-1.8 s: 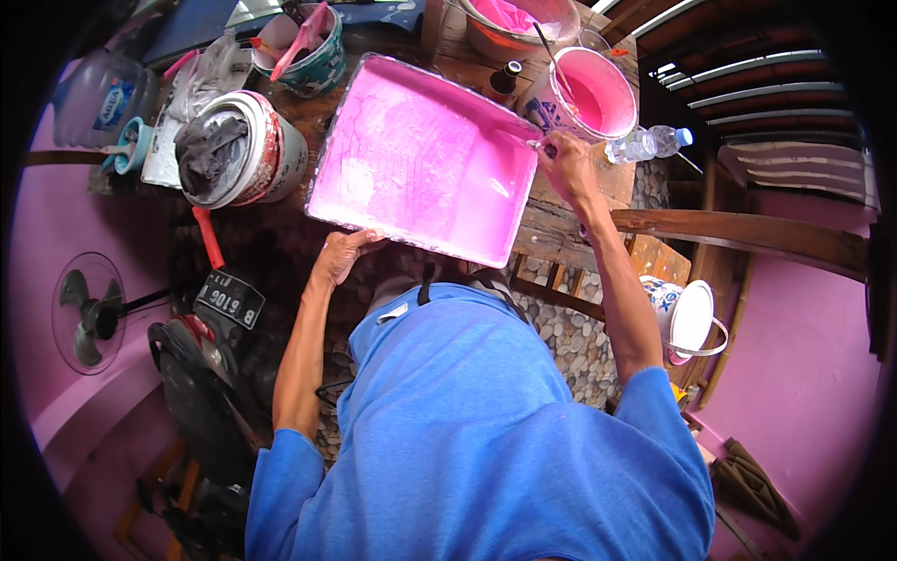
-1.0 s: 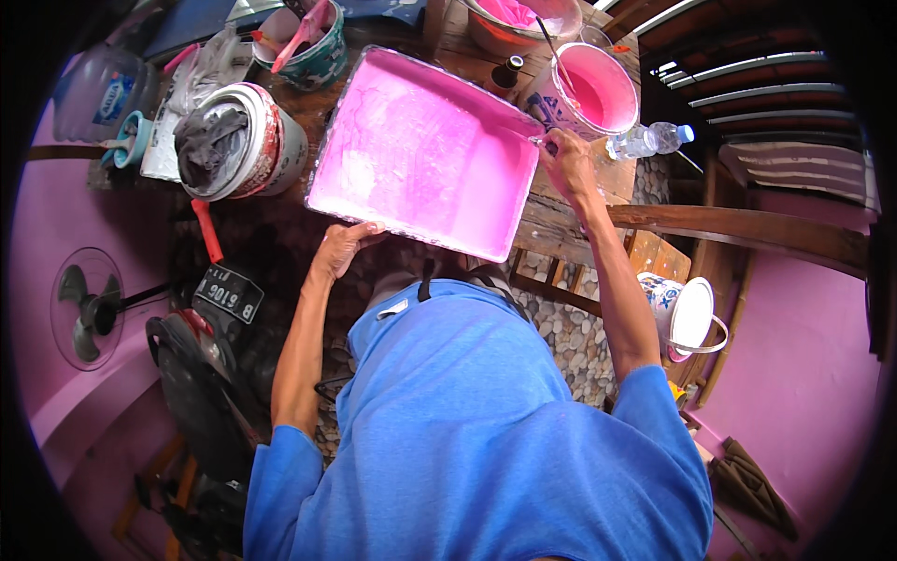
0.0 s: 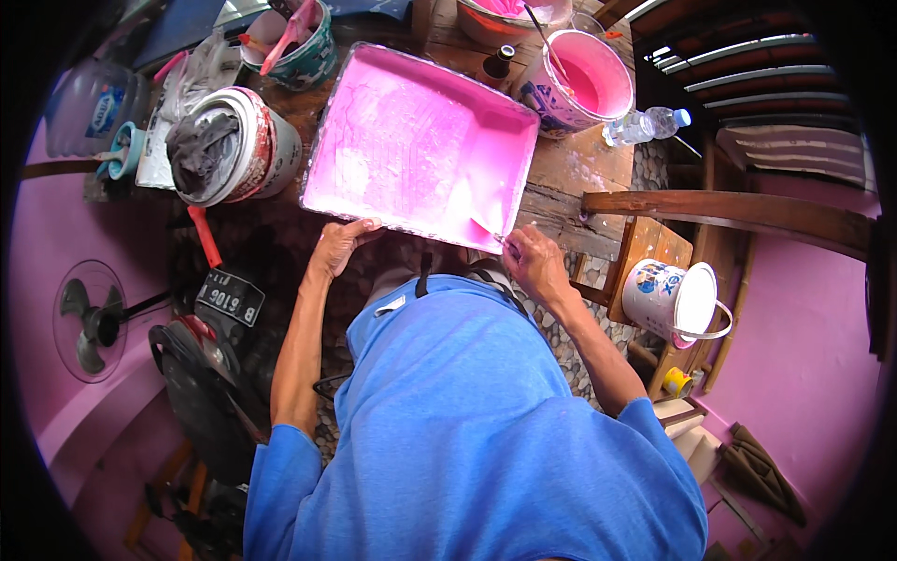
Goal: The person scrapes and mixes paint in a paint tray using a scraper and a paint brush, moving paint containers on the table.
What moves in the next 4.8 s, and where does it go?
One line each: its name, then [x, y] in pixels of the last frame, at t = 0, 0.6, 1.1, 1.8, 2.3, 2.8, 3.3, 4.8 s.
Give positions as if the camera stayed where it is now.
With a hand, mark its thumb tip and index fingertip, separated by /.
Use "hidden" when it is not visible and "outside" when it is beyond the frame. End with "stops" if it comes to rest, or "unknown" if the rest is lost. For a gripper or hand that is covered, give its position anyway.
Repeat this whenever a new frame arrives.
metal paint scraper: [495, 236] [495, 222] [519, 173] [567, 179] [523, 200] [561, 204] [550, 206] [510, 199]
left hand: [369, 222]/[375, 223] [368, 222]/[375, 223] [368, 223]/[374, 223] [365, 223]/[371, 225] [360, 216]/[366, 219] [360, 216]/[367, 216] [360, 216]/[365, 217] [284, 55]/[276, 48]
right hand: [508, 248]/[514, 245] [520, 225]/[524, 222] [541, 176]/[546, 178] [585, 189]/[590, 190] [553, 234]/[548, 222] [579, 235]/[579, 226] [569, 234]/[567, 231] [529, 243]/[521, 243]

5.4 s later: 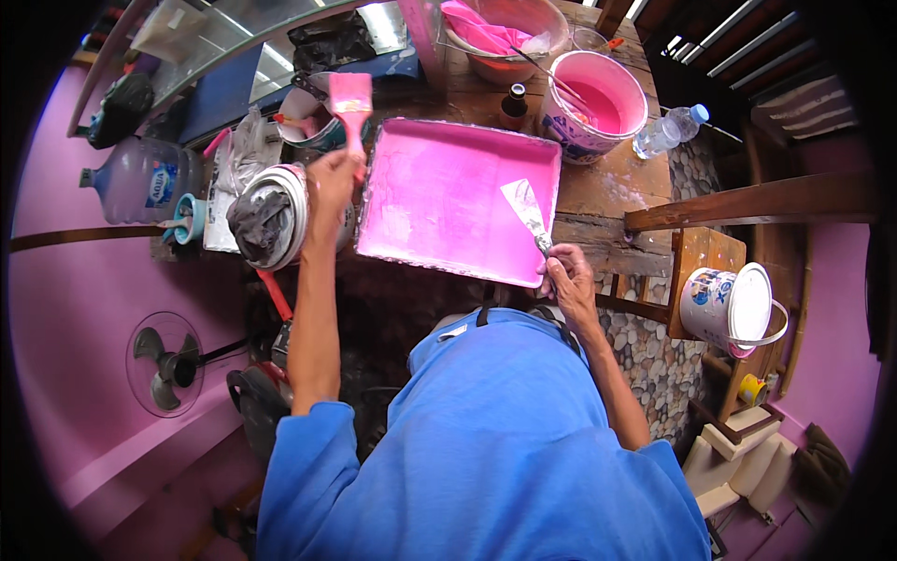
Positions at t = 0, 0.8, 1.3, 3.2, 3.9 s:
metal paint scraper: [533, 220] [478, 206] [470, 202] [453, 239] [432, 232]
pink paint brush: [353, 121] [522, 217] [540, 224] [544, 213] [552, 207]
left hand: [359, 157]/[362, 159] [484, 248]/[493, 252] [469, 236]/[472, 241] [433, 263]/[426, 247] [416, 263]/[407, 256]
right hand: [550, 258]/[548, 251] [509, 247]/[503, 253] [530, 256]/[527, 261] [565, 220]/[561, 211] [578, 222]/[578, 210]

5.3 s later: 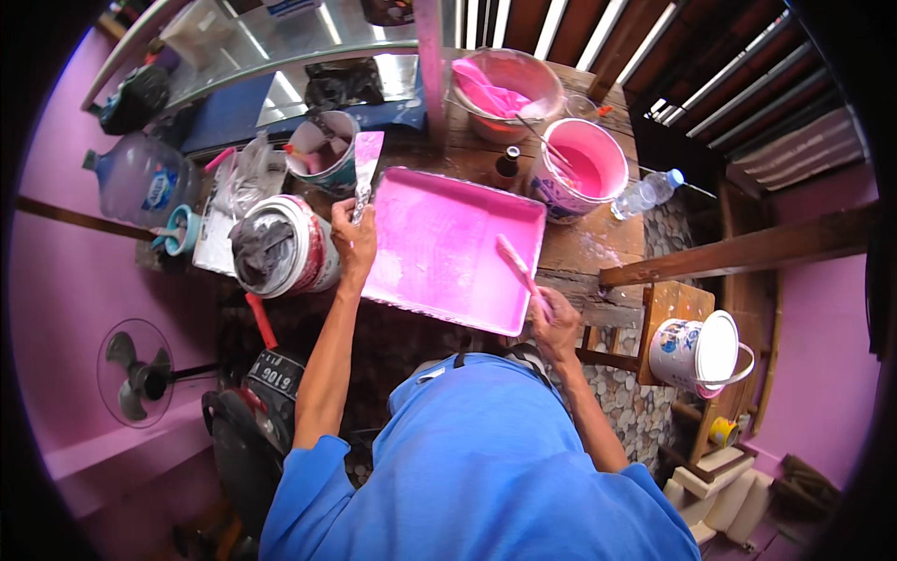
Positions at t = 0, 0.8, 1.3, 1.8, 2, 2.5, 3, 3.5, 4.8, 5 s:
metal paint scraper: [363, 177] [446, 213] [592, 161] [606, 159] [605, 167] stops
pink paint brush: [523, 273] [515, 280] [513, 283] [513, 292] [513, 293] [517, 283] [542, 272] [549, 270] [577, 292] [559, 305]
left hand: [369, 207]/[356, 206] [427, 246]/[417, 233] [572, 156]/[575, 140] [610, 147]/[611, 133] [611, 154]/[614, 144] [616, 152]/[625, 128] [407, 258]/[395, 277] [403, 292]/[414, 290] [444, 316]/[450, 310] [451, 315]/[456, 310]
right hand: [534, 300]/[537, 292] [528, 304]/[531, 300] [528, 307]/[530, 302] [529, 315]/[529, 310] [529, 316]/[529, 311] [533, 306]/[534, 302] [559, 294]/[559, 291] [567, 284]/[570, 287] [590, 320]/[592, 304] [580, 327]/[581, 313]

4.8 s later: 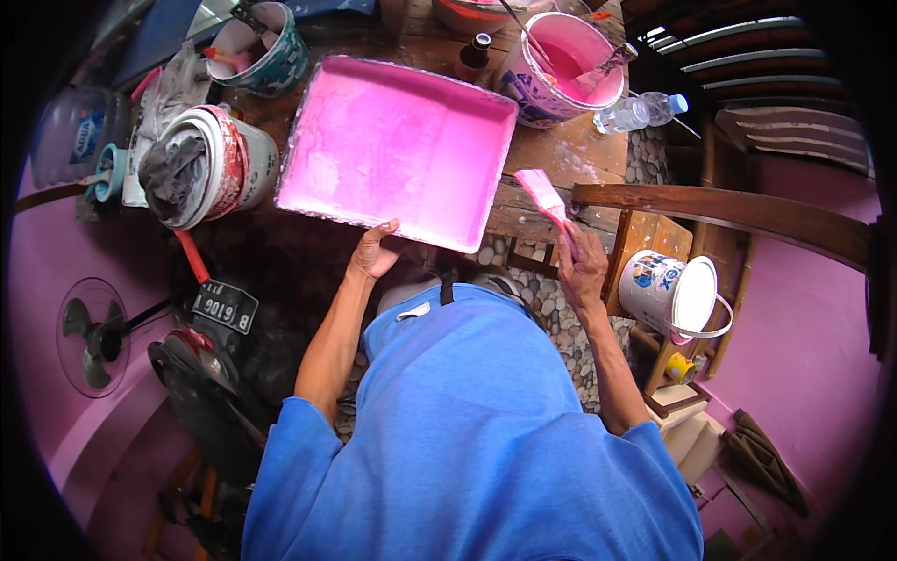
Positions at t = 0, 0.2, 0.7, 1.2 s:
pink paint brush: [549, 206] [527, 219] [544, 156] [537, 169]
right hand: [563, 240]/[566, 223] [551, 247]/[553, 231] [565, 179]/[566, 172] [572, 185]/[571, 180]

